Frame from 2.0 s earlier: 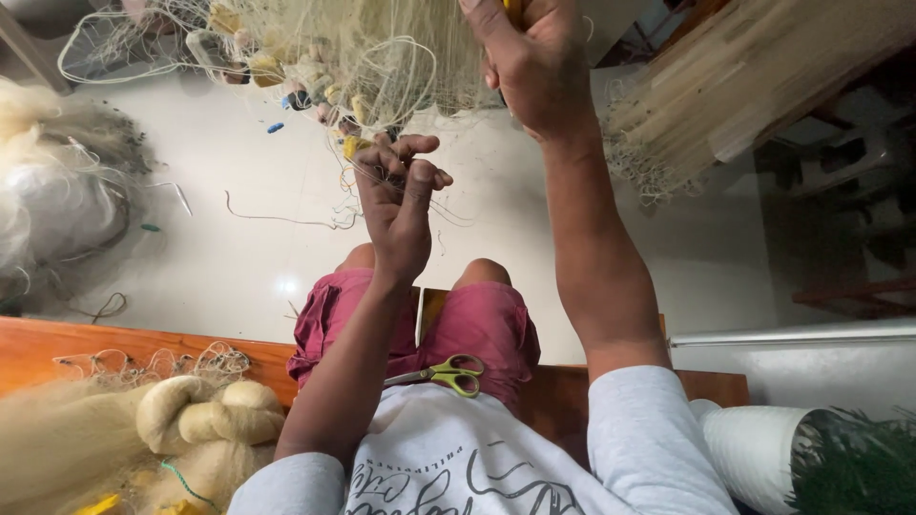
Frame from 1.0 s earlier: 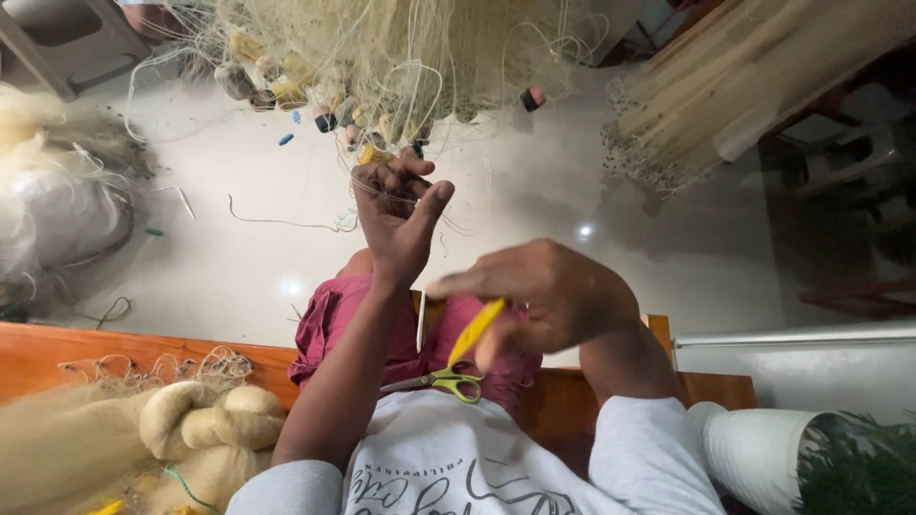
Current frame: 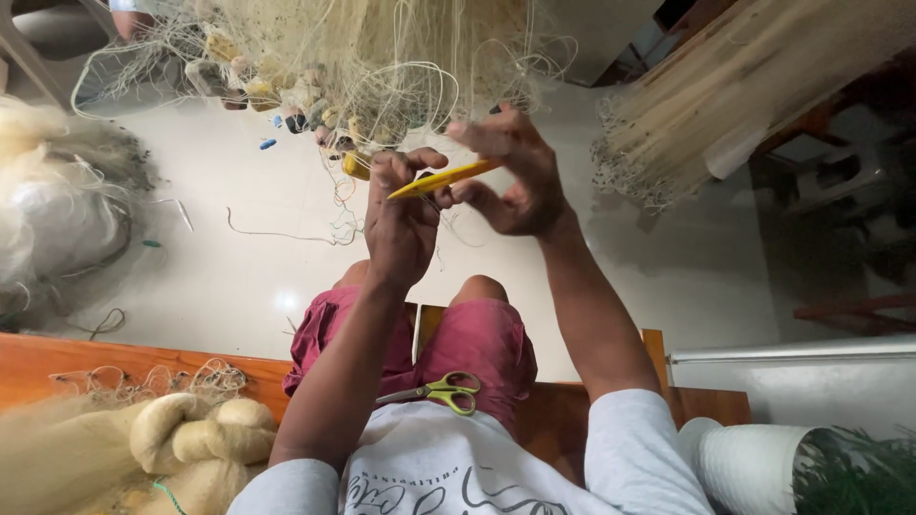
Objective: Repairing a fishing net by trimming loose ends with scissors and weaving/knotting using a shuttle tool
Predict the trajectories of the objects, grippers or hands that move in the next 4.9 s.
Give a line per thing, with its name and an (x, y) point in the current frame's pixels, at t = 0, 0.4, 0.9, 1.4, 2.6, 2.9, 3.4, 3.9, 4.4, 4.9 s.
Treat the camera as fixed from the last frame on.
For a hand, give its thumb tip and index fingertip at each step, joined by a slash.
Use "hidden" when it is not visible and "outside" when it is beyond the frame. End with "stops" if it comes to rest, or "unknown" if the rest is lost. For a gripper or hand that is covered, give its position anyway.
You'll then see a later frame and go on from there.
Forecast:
yellow netting shuttle: (447, 177) (572, 225) (495, 180) (579, 192) (457, 319) (507, 346) (585, 247) (513, 145) (495, 138) (507, 110)
yellow net float: (355, 164) (370, 157) (373, 156) (362, 160) (347, 163) (359, 163) (376, 149) (389, 139) (382, 134) (392, 144)
pale fishing net with floats: (365, 64) (372, 70) (380, 70) (375, 72) (357, 81) (364, 76) (386, 52) (395, 17) (386, 8) outside
left hand: (376, 169)/(407, 171) (395, 182)/(418, 179) (443, 184)/(408, 183) (439, 188)/(405, 189) (424, 192)/(399, 200) (432, 187)/(400, 195) (443, 170)/(397, 177) (437, 168)/(416, 175) (444, 174)/(418, 170) (486, 165)/(485, 162)
right hand: (449, 190)/(449, 135) (544, 240)/(567, 221) (491, 194)/(508, 193) (531, 198)/(522, 196) (444, 314)/(431, 307) (471, 328)/(453, 321) (547, 225)/(540, 234) (531, 135)/(521, 142) (512, 130)/(505, 145) (501, 117)/(507, 90)

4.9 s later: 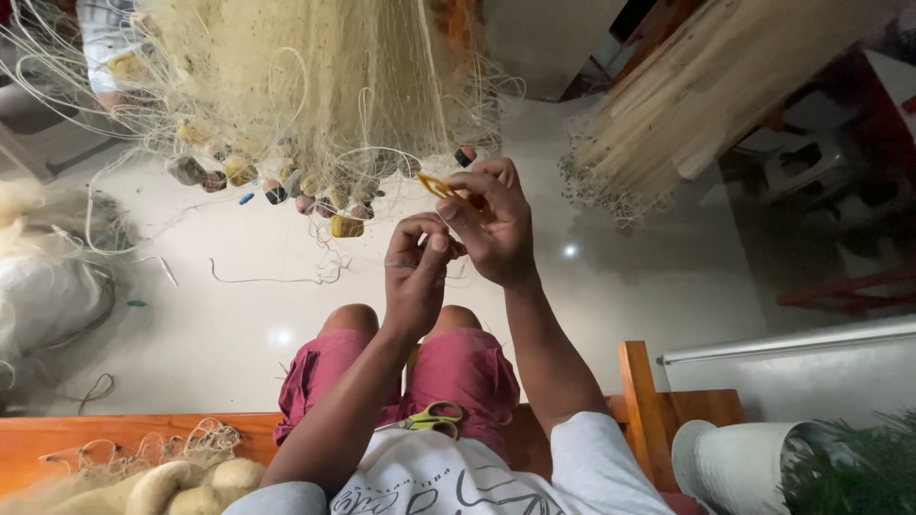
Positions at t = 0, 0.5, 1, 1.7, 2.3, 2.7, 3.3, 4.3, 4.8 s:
yellow netting shuttle: (447, 193) (745, 258) (525, 395) (442, 227) (496, 232) (484, 269) (445, 352) (496, 316) (477, 203)
yellow net float: (346, 226) (359, 234) (368, 222) (348, 225) (329, 231) (339, 234) (360, 228) (319, 230) (314, 221)
pale fishing net with floats: (326, 97) (326, 107) (338, 106) (327, 108) (310, 116) (310, 131) (331, 128) (301, 119) (300, 118)
left hand: (439, 235)/(437, 231) (429, 254)/(428, 252) (452, 239)/(408, 241) (407, 226)/(405, 238) (424, 243)/(409, 257) (396, 248)/(406, 248) (397, 255)/(402, 260) (406, 234)/(377, 255) (379, 210)/(371, 242)
right hand: (441, 201)/(445, 175) (787, 291)/(798, 252) (534, 397)/(508, 384) (458, 228)/(449, 220) (497, 231)/(499, 223) (476, 284)/(478, 275) (439, 350)/(429, 339) (464, 324)/(447, 315) (447, 217)/(449, 196)

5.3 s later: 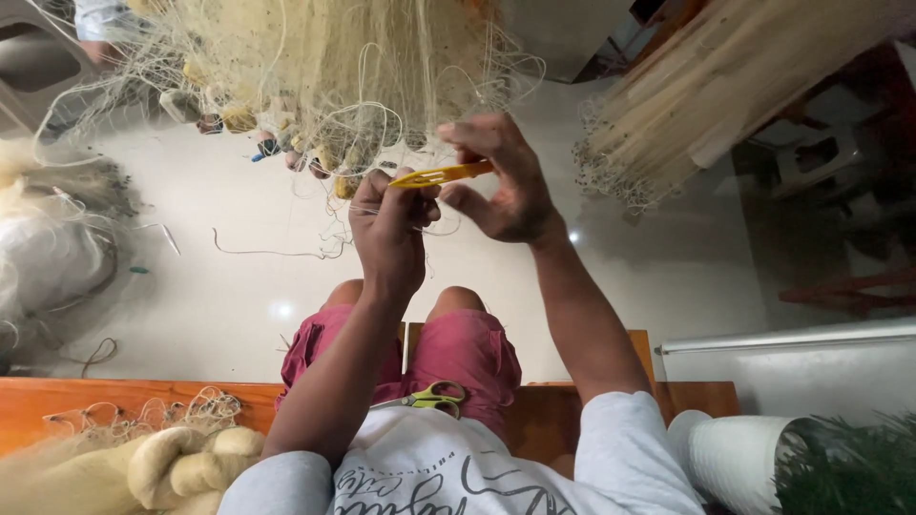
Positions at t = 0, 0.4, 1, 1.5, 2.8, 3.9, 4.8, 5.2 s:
yellow netting shuttle: (444, 175) (646, 231) (529, 236) (521, 259) (499, 182) (531, 233) (526, 295) (592, 232)
yellow net float: (346, 186) (359, 192) (381, 193) (358, 200) (307, 184) (333, 196) (365, 199) (387, 207)
pale fishing net with floats: (326, 79) (339, 84) (361, 89) (353, 85) (309, 73) (310, 74) (343, 81) (358, 83)
left hand: (413, 176)/(398, 205) (434, 176)/(427, 208) (456, 189)/(422, 210) (447, 189)/(405, 208) (366, 170)/(369, 194) (419, 180)/(412, 207) (448, 183)/(408, 207) (472, 214)/(440, 222)
right hand: (437, 194)/(442, 135) (649, 251)/(618, 218) (489, 244)/(492, 222) (479, 231)/(465, 236) (505, 205)/(464, 159) (524, 247)/(493, 217) (487, 282)/(468, 278) (602, 245)/(577, 231)

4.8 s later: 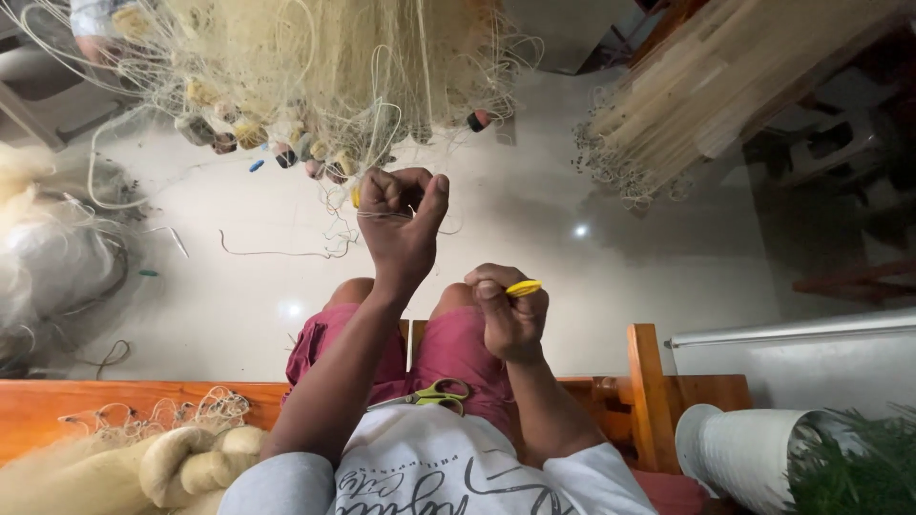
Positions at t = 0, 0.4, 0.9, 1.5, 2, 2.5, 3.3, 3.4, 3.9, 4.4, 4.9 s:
yellow netting shuttle: (522, 289) (588, 224) (464, 220) (405, 235) (390, 226) (417, 231) (430, 234) (436, 235) (481, 219) (505, 202) (538, 212)
green-handled scissors: (426, 395) (426, 395) (426, 395) (426, 395) (436, 391) (562, 209) (518, 187) (547, 181) (576, 193) (501, 342) (454, 397)
yellow net float: (358, 196) (380, 203) (376, 198) (341, 185) (315, 175) (315, 186) (341, 195) (345, 193) (382, 176) stops
pale fishing net with floats: (332, 79) (346, 80) (351, 77) (338, 52) (319, 43) (304, 59) (315, 60) (318, 61) (319, 53) (335, 47) (350, 60)
left hand: (442, 179)/(402, 203) (466, 209)/(435, 218) (479, 241)/(451, 217) (351, 186)/(367, 198) (341, 189)/(360, 190) (366, 199)/(384, 206) (387, 202)/(406, 207) (384, 196)/(408, 201) (468, 187)/(484, 188) (503, 166)/(520, 159) (530, 185)/(543, 183)
right hand: (483, 277)/(464, 274) (599, 238)/(573, 223) (479, 241)/(486, 228) (447, 385)/(436, 374) (462, 392)/(443, 385) (557, 229)/(575, 187) (522, 204)/(524, 164) (530, 201)/(552, 156) (538, 216)/(564, 182) (500, 340)/(491, 318) (542, 287)/(556, 274)

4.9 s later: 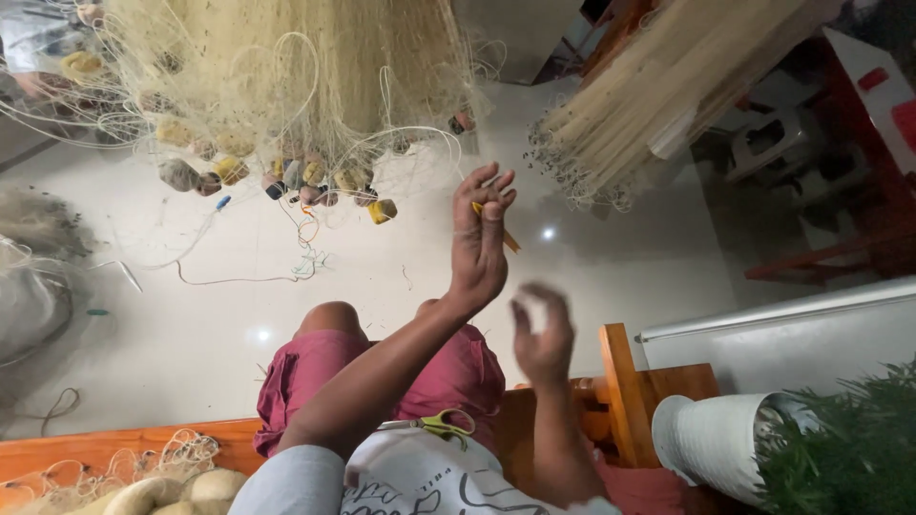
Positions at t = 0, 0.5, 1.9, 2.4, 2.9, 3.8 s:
yellow netting shuttle: (501, 232) (573, 251) (635, 245) (622, 258) (565, 234) (430, 409)
yellow net float: (382, 210) (382, 210) (377, 216) (354, 232) (339, 264) (319, 276)
pale fishing net with floats: (301, 93) (307, 91) (325, 102) (323, 106) (312, 116) (284, 122)
left hand: (491, 206)/(504, 203) (510, 221)/(531, 203) (426, 207)/(433, 193) (379, 206)/(396, 209) (387, 237)/(390, 241) (372, 245)/(367, 246)
right hand: (512, 302)/(525, 288) (534, 257)/(538, 235) (624, 213)/(610, 199) (607, 229)/(595, 218) (539, 217)/(529, 214) (446, 431)/(433, 407)

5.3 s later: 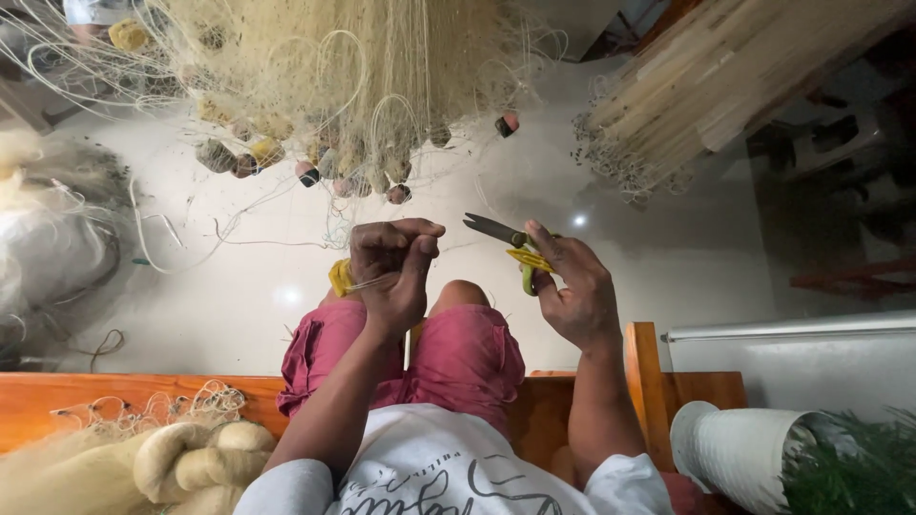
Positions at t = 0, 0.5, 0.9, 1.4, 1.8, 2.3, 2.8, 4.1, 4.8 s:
yellow netting shuttle: (531, 259) (518, 269) (515, 267) (524, 278) (467, 373) (455, 390) (538, 298) (773, 217) (793, 228)
green-handled scissors: (515, 240) (503, 250) (502, 247) (506, 268) (458, 377) (452, 395) (452, 409) stops
yellow net float: (341, 276) (341, 282) (341, 289) (329, 244) (328, 231) (320, 233) (323, 268) (370, 251) (350, 247)
pale fishing net with floats: (343, 89) (330, 98) (323, 100) (335, 87) (343, 78) (326, 79) (319, 80) (361, 73) (351, 77)
left hand: (430, 237)/(403, 244) (429, 245)/(405, 256) (435, 249)/(409, 262) (391, 226)/(379, 232) (395, 218)/(382, 213) (387, 216)/(373, 209) (420, 237)/(389, 239) (477, 217)/(430, 220) (449, 216)/(409, 223)
right hand: (534, 265)/(529, 225) (529, 268)/(515, 235) (535, 262)/(518, 232) (510, 280)/(508, 246) (477, 380)/(457, 371) (478, 399)/(454, 390) (545, 311)/(514, 300) (799, 235)/(755, 198) (828, 249)/(782, 204)

